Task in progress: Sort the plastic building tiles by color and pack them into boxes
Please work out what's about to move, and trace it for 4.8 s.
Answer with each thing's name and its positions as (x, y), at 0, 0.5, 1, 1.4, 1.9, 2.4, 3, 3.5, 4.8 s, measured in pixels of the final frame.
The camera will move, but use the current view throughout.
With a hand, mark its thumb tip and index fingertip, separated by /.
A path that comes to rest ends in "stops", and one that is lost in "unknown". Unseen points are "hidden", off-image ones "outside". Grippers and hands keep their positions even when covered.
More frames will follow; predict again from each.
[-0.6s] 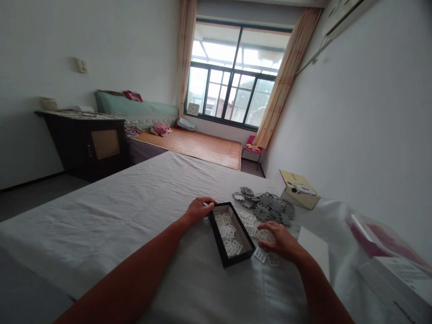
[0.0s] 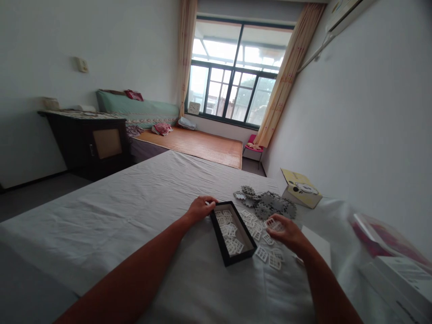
black rectangular box: (233, 233) (233, 234) (232, 233) (232, 234) (231, 234) (229, 234) (231, 233) (221, 231) (229, 239)
bunch of white plastic tiles: hidden hidden (267, 238) (263, 238) (263, 235) (241, 223) hidden hidden hidden
bunch of white plastic tiles: hidden hidden hidden hidden hidden hidden hidden (247, 246) (255, 240)
right hand: (265, 230)/(266, 227) (250, 213)/(244, 207) (268, 227)/(266, 226) (258, 254)/(256, 224) (261, 239)/(259, 232) (242, 223)/(243, 212) (250, 233)/(244, 226) (248, 262)/(240, 230) (253, 244)/(248, 237)

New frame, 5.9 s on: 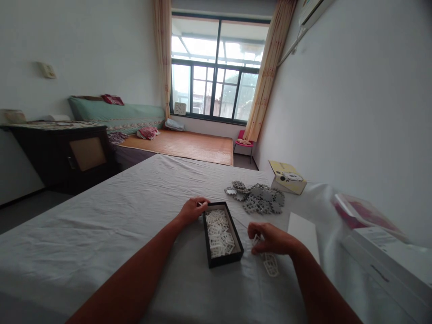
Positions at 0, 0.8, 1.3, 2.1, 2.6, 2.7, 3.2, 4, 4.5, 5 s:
black rectangular box: (222, 235) (222, 235) (222, 234) (224, 234) (226, 234) (228, 235) (225, 243) (227, 235) (291, 205) (306, 201)
flat white box lid: (304, 233) (304, 233) (304, 233) (304, 233) (304, 233) (298, 232) (208, 240) (220, 234) (297, 203) (310, 199)
bunch of white plastic tiles: (258, 240) (229, 230) hidden hidden hidden hidden hidden hidden hidden hidden
left hand: (208, 204)/(210, 205) (207, 205)/(211, 205) (208, 205)/(211, 205) (207, 206)/(210, 206) (208, 207)/(211, 207) (210, 207)/(212, 208) (209, 204)/(212, 209) (212, 207)/(211, 212) stops
right hand: (257, 253)/(254, 241) (236, 221)/(238, 216) (266, 252)/(262, 239) (273, 274)/(273, 263) (278, 227)/(285, 221) (286, 234)/(295, 228) (234, 256)/(225, 234) (225, 265)/(231, 226) (293, 219)/(301, 206) (307, 207)/(314, 202)

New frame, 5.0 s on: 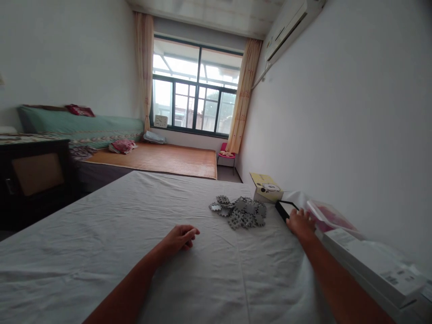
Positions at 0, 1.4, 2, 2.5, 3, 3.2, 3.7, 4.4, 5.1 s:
black rectangular box: (286, 211) (295, 219) stops
flat white box lid: (289, 209) (297, 216) stops
white cardboard box: (263, 195) (194, 191) (153, 254) (152, 264) (168, 251) (167, 253) (198, 249) stops
yellow cardboard box lid: (267, 186) (201, 181) (186, 224) (215, 183) (191, 187) (187, 188) stops
left hand: (200, 232)/(200, 236) (197, 237)/(201, 240) (159, 287)/(173, 284) (118, 253)/(131, 249) (143, 217)/(147, 213) (143, 218)/(147, 212) (173, 214)/(173, 204) (175, 206)/(180, 203) (176, 207)/(181, 203)
right hand: (287, 217)/(292, 211) (206, 191)/(202, 180) (198, 253)/(189, 226) (222, 188)/(232, 177) (195, 192)/(198, 190) (208, 195)/(209, 194) (235, 217)/(239, 201) unknown

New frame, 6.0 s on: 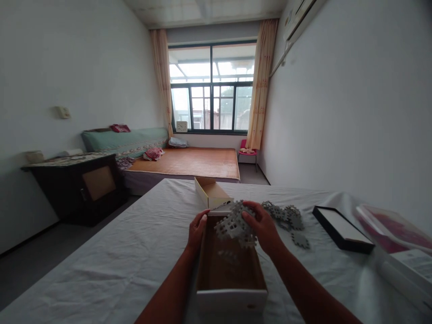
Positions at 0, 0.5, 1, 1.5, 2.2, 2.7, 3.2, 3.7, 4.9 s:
bunch of gray plastic tiles: (235, 224) (223, 260) (223, 260) (223, 260) (223, 260) hidden hidden hidden hidden
bunch of gray plastic tiles: hidden (252, 213) (256, 214) (264, 217) (257, 208) (218, 275) hidden hidden hidden
bunch of gray plastic tiles: hidden hidden hidden hidden hidden hidden (278, 222) (268, 225) (225, 283)
left hand: (206, 216)/(209, 211) (205, 216)/(209, 211) (207, 216)/(211, 213) (206, 218)/(209, 220) stops
right hand: (246, 214)/(245, 203) (248, 204)/(248, 195) (249, 233)/(245, 215) (260, 227)/(249, 214) (257, 207)/(260, 191) (251, 216)/(249, 218) (281, 216)/(288, 208) (274, 234)/(271, 220) (251, 216)/(252, 207)

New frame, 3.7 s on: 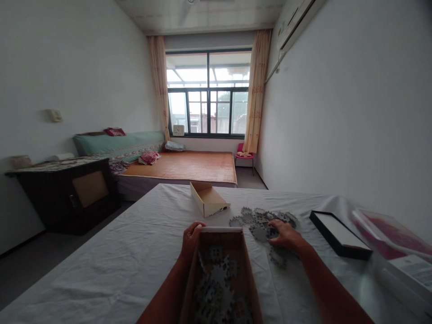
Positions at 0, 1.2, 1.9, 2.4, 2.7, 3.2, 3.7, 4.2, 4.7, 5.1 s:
bunch of gray plastic tiles: (267, 231) (221, 298) (221, 298) hidden hidden hidden hidden hidden hidden hidden
bunch of gray plastic tiles: hidden (257, 230) (265, 229) (219, 269) (214, 274) hidden hidden hidden hidden hidden
bunch of gray plastic tiles: hidden hidden hidden (250, 216) (250, 216) (248, 217) (257, 228) (260, 231) (270, 223) (241, 225)
right hand: (273, 241)/(269, 227) (248, 223)/(249, 213) (264, 235)/(262, 230) (225, 262)/(218, 238) (246, 205)/(246, 201) (247, 222)/(248, 214) (255, 233)/(257, 222) (254, 234)/(256, 223) (268, 227)/(265, 219) (235, 240)/(232, 221)

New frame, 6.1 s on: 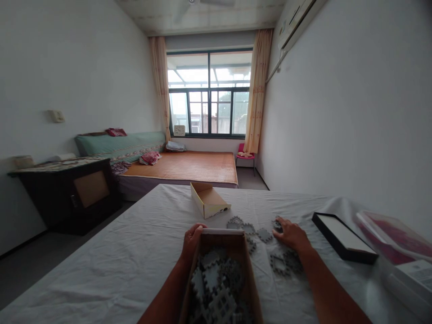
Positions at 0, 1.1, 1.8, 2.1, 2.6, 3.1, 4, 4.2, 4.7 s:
bunch of gray plastic tiles: (279, 225) (281, 223) (214, 254) (213, 275) (213, 275) (213, 275) (213, 275) (213, 275) hidden
bunch of gray plastic tiles: (258, 234) (258, 234) (258, 234) (255, 235) (250, 236) (251, 235) (252, 234) (255, 229) (222, 267)
right hand: (275, 230)/(277, 220) (277, 227)/(278, 218) (227, 259)/(223, 235) (243, 223)/(242, 212) (247, 244)/(243, 229) (248, 248)/(245, 231) (264, 237)/(255, 232) (266, 232)/(261, 228) (239, 260)/(228, 256)

